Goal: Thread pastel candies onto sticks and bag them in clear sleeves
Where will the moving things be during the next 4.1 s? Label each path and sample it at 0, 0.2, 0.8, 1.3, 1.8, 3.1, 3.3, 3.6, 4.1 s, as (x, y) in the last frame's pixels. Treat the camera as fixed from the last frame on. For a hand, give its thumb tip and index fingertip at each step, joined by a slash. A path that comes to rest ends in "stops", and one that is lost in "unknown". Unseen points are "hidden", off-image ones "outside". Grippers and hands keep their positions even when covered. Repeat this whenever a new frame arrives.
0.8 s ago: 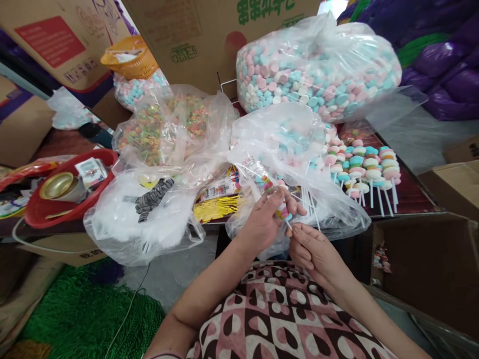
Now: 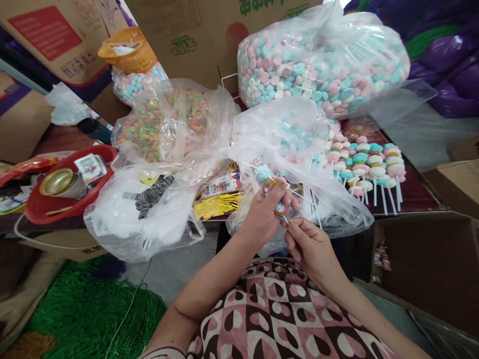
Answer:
mostly blue candy skewer: (272, 192) (274, 191) (265, 188) (282, 175) (282, 178) (293, 176) (297, 178) (293, 175) (289, 163)
clear printed candy sleeve: (268, 183) (270, 184) (263, 184) (281, 174) (282, 177) (294, 174) (297, 176) (293, 174) (290, 165)
left hand: (289, 181)/(284, 197) (294, 185)/(289, 201) (271, 173)/(275, 171) (303, 204)/(303, 196) (304, 203)/(300, 212) (287, 192)/(294, 201) (289, 197)/(298, 204) (279, 197)/(281, 199) (273, 192)/(277, 198)
right hand: (288, 220)/(285, 228) (289, 220)/(282, 226) (288, 225)/(283, 224) (294, 215)/(288, 212) (302, 201)/(297, 201) (280, 221)/(276, 223) (278, 219)/(277, 221) (284, 216)/(284, 221) (292, 211)/(290, 215)

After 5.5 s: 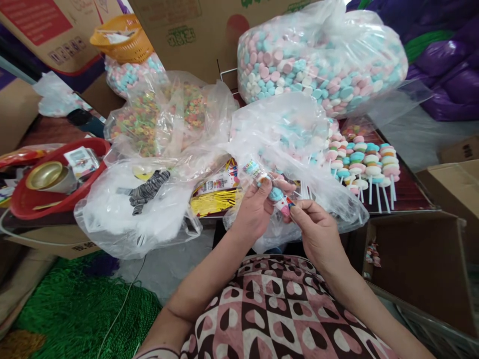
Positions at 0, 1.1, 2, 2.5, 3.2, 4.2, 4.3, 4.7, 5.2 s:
mostly blue candy skewer: (267, 186) (270, 183) (306, 206) (280, 190) (173, 180) (221, 169) (226, 168) (231, 168) (242, 172)
clear printed candy sleeve: (267, 186) (268, 182) (307, 204) (280, 189) (172, 178) (221, 166) (225, 164) (231, 167) (242, 170)
gold twist tie: hidden hidden hidden hidden (218, 203) (230, 190) (231, 190) (232, 192) (240, 193)
left hand: (272, 176)/(277, 177) (279, 178)/(285, 173) (310, 242)/(309, 260) (274, 214)/(275, 228) (181, 188)/(191, 195) unknown
right hand: (293, 205)/(294, 212) (292, 213)/(286, 222) (320, 209)/(295, 194) (260, 199)/(264, 189) (219, 200)/(221, 204) (230, 190)/(231, 194) (231, 189)/(232, 193) (235, 190)/(237, 196) (241, 189)/(244, 196)

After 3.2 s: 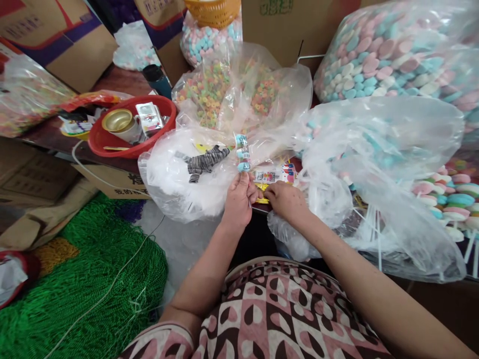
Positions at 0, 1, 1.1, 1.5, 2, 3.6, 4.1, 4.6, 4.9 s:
mostly blue candy skewer: (242, 157) (293, 161) (298, 161) (308, 163) (322, 171) hidden hidden (299, 222) (462, 290)
clear printed candy sleeve: (242, 155) (294, 157) (299, 157) (309, 161) (323, 169) hidden hidden (298, 224) (457, 294)
gold twist tie: (263, 193) (292, 185) (294, 186) (300, 189) (310, 192) hidden hidden hidden hidden
right hand: (267, 191)/(266, 195) (294, 186)/(291, 189) (297, 186)/(293, 189) (304, 188)/(301, 194) (313, 189)/(312, 197) unknown

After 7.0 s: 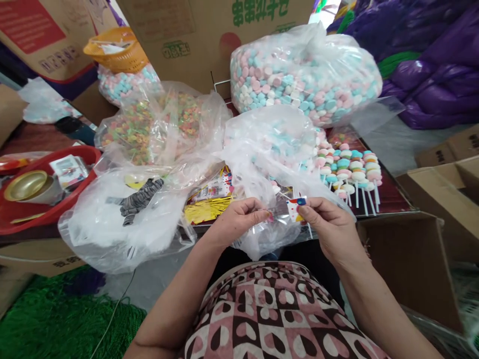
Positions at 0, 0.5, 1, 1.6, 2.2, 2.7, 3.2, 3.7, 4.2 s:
clear printed candy sleeve: (283, 210) (299, 218) (308, 205) (299, 201) (279, 197) (272, 196) (275, 200) (276, 209) (281, 209)
pink-tipped pastel candy skewer: (372, 169) (372, 169) (372, 169) (372, 169) (387, 157) (342, 200) (328, 207) (323, 215) (312, 215)
left hand: (274, 214)/(269, 219) (287, 212)/(271, 228) (298, 203)/(287, 220) (286, 196)/(277, 214) (268, 185)/(263, 203) (256, 190)/(253, 209) (258, 192)/(254, 208) (261, 196)/(255, 211) (268, 200)/(258, 215)
right hand: (297, 209)/(296, 207) (315, 210)/(312, 225) (327, 205)/(324, 220) (388, 174)/(385, 176) (394, 186)/(382, 185) (365, 219)/(364, 214) (366, 228)/(359, 220) (358, 227)/(354, 226) (350, 228)/(345, 226)

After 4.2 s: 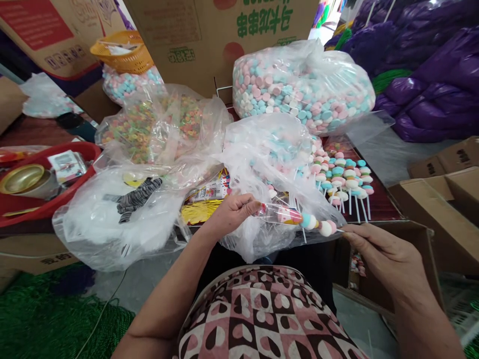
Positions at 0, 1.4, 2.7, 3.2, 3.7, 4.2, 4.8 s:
clear printed candy sleeve: (275, 212) (243, 176) (232, 187) (234, 183) (238, 184) (242, 179) (240, 186)
pink-tipped pastel candy skewer: (305, 219) (264, 203) (254, 215) (262, 208) stops
left hand: (264, 203)/(254, 218) (252, 179)/(261, 179) (243, 179)/(254, 181) (235, 176)/(243, 180) (249, 181)/(256, 180) (265, 196)/(273, 199) (261, 190)/(268, 192)
right hand: (341, 233)/(336, 232) (285, 233)/(279, 230) (280, 237)/(277, 248) (283, 231)/(281, 228) (288, 231)/(284, 228) (282, 229)/(276, 232) (284, 229)/(280, 230)

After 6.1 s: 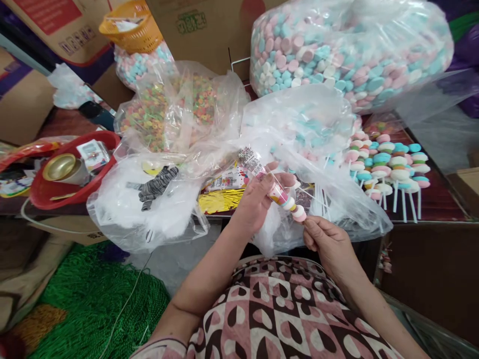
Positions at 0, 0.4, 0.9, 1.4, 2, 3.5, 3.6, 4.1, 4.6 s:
pink-tipped pastel candy skewer: (287, 199) (290, 200) (291, 201) (289, 204) (284, 198) (281, 196) (278, 200) (278, 198) (277, 202)
left hand: (275, 174)/(280, 168) (280, 177)/(290, 180) (280, 178)/(290, 181) (268, 172)/(285, 172) (289, 184)/(295, 187) (282, 189)/(287, 177) (271, 178)/(280, 170) (259, 172)/(273, 167) (262, 169)/(260, 172)
right hand: (305, 221)/(298, 221) (307, 219)/(301, 225) (308, 223)/(304, 214) (306, 225)/(297, 229) (303, 230)/(296, 232) (301, 227)/(295, 235) (300, 230)/(296, 239) (300, 230)/(295, 238) (306, 232)/(298, 237)

